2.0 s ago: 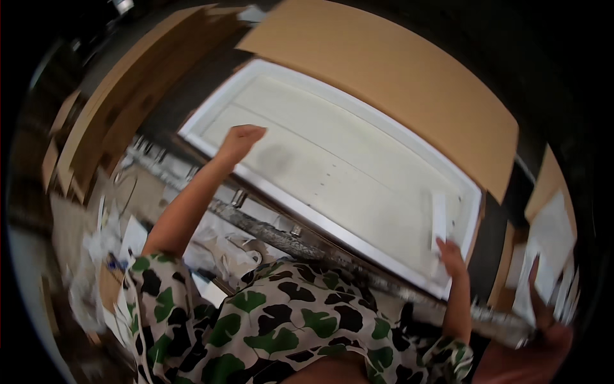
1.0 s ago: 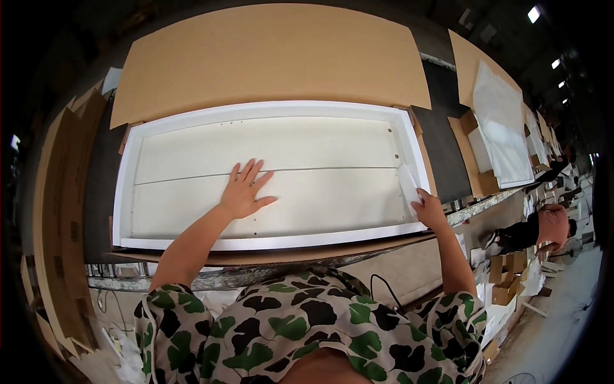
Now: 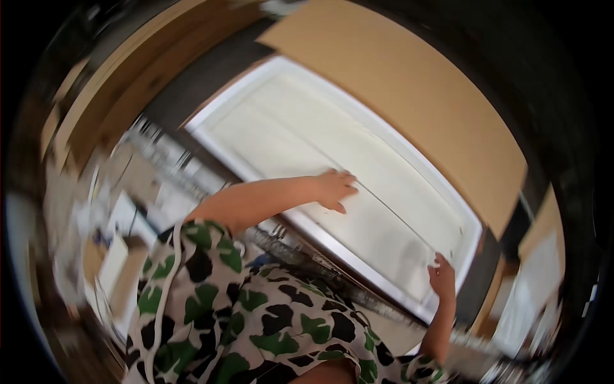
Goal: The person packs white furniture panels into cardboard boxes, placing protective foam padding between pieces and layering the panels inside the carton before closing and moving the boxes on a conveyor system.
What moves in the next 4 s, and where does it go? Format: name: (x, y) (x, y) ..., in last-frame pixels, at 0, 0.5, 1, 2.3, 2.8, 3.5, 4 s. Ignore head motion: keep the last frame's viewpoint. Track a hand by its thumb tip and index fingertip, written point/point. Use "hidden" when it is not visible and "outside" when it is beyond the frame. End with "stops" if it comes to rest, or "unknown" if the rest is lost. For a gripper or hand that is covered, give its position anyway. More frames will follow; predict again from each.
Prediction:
large translucent foam sheet: hidden (200, 201) (200, 201) (250, 181) (218, 180) (175, 208) (186, 209)
left hand: (344, 212)/(354, 192) (197, 269)/(198, 273) (235, 295)/(234, 298) (262, 289)/(256, 286) (255, 290)/(249, 289) (206, 227)/(205, 221) (183, 222)/(159, 220)
right hand: (430, 269)/(437, 254) (343, 176)/(337, 171) (218, 236)/(212, 233) (236, 199)/(236, 197) (224, 195)/(228, 196) (200, 233)/(199, 224) (205, 181)/(205, 179)

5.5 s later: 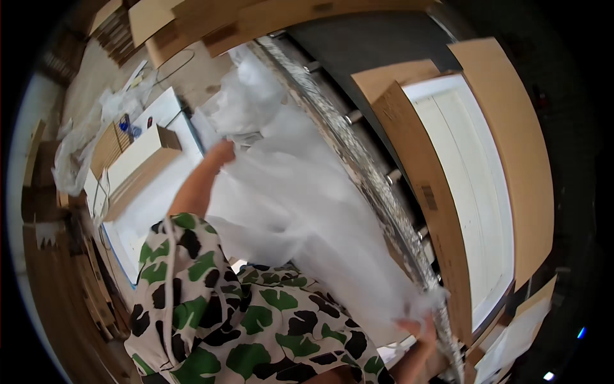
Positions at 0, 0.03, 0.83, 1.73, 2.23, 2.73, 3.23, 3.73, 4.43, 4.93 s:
large translucent foam sheet: (307, 211) (307, 214) (329, 258) (475, 273) (470, 263) (457, 264) (462, 264) (447, 248) (448, 246) (448, 255)
left hand: (242, 155)/(243, 148) (235, 137)/(235, 132) (265, 272)/(271, 264) (520, 196)/(539, 193) (488, 248)/(501, 236) (463, 190)/(465, 170) (485, 175)/(485, 163) (479, 175)/(474, 156) (479, 180)/(476, 168) (481, 190)/(474, 163)
right hand: (406, 318)/(415, 305) (396, 312)/(405, 300) (415, 346)/(418, 341) (503, 336)/(507, 337) (478, 332)/(489, 324) (471, 357)/(473, 352) (497, 324)/(503, 322) (484, 327)/(481, 331) stops

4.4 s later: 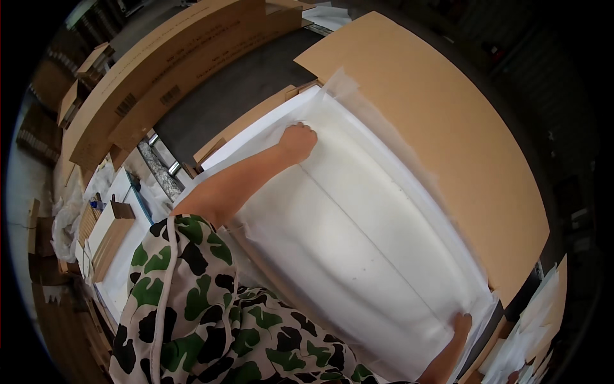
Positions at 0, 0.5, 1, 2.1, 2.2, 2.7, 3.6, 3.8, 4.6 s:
large translucent foam sheet: (350, 235) (352, 244) (381, 258) (382, 258) (376, 260) (200, 199) stops
printed cardboard box with foam lining: (149, 77) (149, 77) (149, 77) (149, 77) (149, 77) (149, 77) (149, 77) (110, 114) (131, 86)
left hand: (314, 147)/(309, 137) (315, 156)/(295, 133) (324, 140)/(320, 128) (380, 195)/(381, 167) (382, 187)/(379, 165) (294, 178)/(297, 162) (93, 188)/(84, 183) (105, 159)/(96, 150) (90, 133)/(85, 134)
right hand: (458, 315)/(460, 319) (455, 319)/(460, 319) (452, 326)/(458, 327) (438, 256)/(447, 249) (439, 253)/(448, 247) (407, 306)/(414, 294) (193, 228)/(189, 205) (171, 169)/(176, 154) (155, 63)/(168, 75)

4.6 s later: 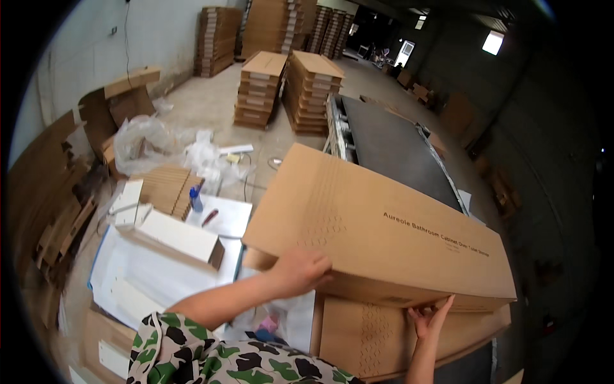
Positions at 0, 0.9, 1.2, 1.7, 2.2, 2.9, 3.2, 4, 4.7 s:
printed cardboard box with foam lining: (389, 235) (414, 283) (427, 254) (410, 239) (416, 240) (409, 283) (405, 280) (421, 302) (439, 305)
left hand: (329, 278)/(324, 269) (342, 248)/(334, 246) (359, 212)/(354, 221) (363, 151)/(371, 152) (384, 159)/(385, 159) (389, 241)/(398, 230) (432, 227)/(443, 218) (427, 287)/(433, 284) (376, 244)/(368, 237)
right hand: (453, 296)/(431, 297) (439, 331)/(454, 339) (431, 308)/(431, 313) (369, 236)/(371, 244) (371, 262)/(378, 273) outside outside (364, 355)/(391, 351) (397, 362)/(395, 369)

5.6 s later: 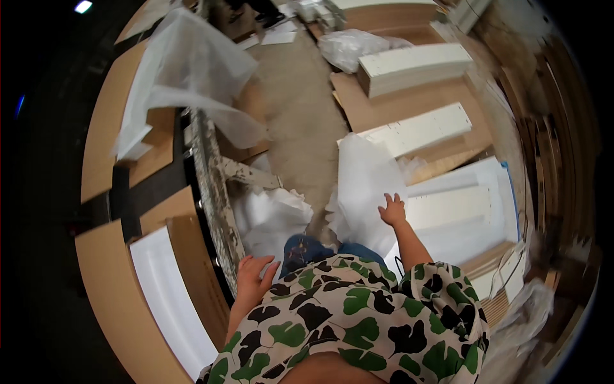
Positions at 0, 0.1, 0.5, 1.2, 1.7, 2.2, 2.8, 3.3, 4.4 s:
white foam sheet: (366, 192) (366, 192) (366, 192) (349, 266) (395, 225) (395, 225) (395, 225) hidden hidden
long white drilled panel: (446, 206) (446, 206) (446, 206) (446, 206) (433, 214) (430, 205) (430, 164) (414, 141) (393, 117)
left hand: (278, 266)/(274, 260) (287, 249)/(284, 243) (304, 176)/(303, 173) (284, 118)/(281, 121) (359, 159)/(357, 157) (374, 214)/(373, 208) (382, 167)/(372, 168) (362, 155)/(360, 146) (360, 106)/(343, 114)
right hand: (380, 210)/(388, 194) (392, 206)/(404, 195) (406, 186)/(427, 184) (313, 305)/(317, 308) (389, 225)/(395, 234) (382, 228)/(380, 243) (407, 195)/(400, 195) (393, 172)/(390, 182) (405, 149)/(395, 145)

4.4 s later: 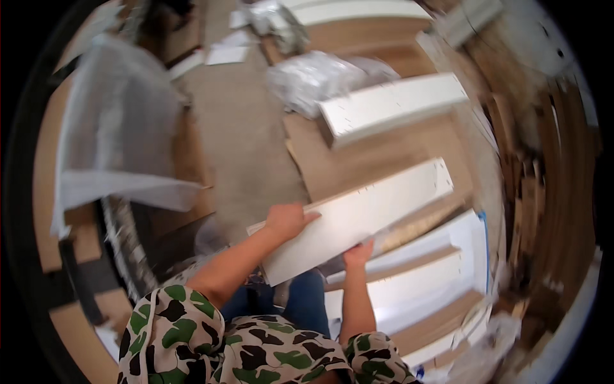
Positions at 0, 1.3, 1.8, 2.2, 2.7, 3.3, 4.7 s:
long white drilled panel: (360, 219) (144, 381) (165, 360) (138, 372) (150, 365) (138, 365) hidden
left hand: (318, 217)/(295, 220) outside outside outside outside (168, 379)/(163, 376) (202, 26)/(204, 21)
right hand: (371, 237)/(359, 227) (78, 278)/(84, 277) (103, 289)/(109, 290) (100, 303)/(108, 308) (121, 299)/(132, 301) (79, 287)/(87, 289) (283, 77)/(283, 82)

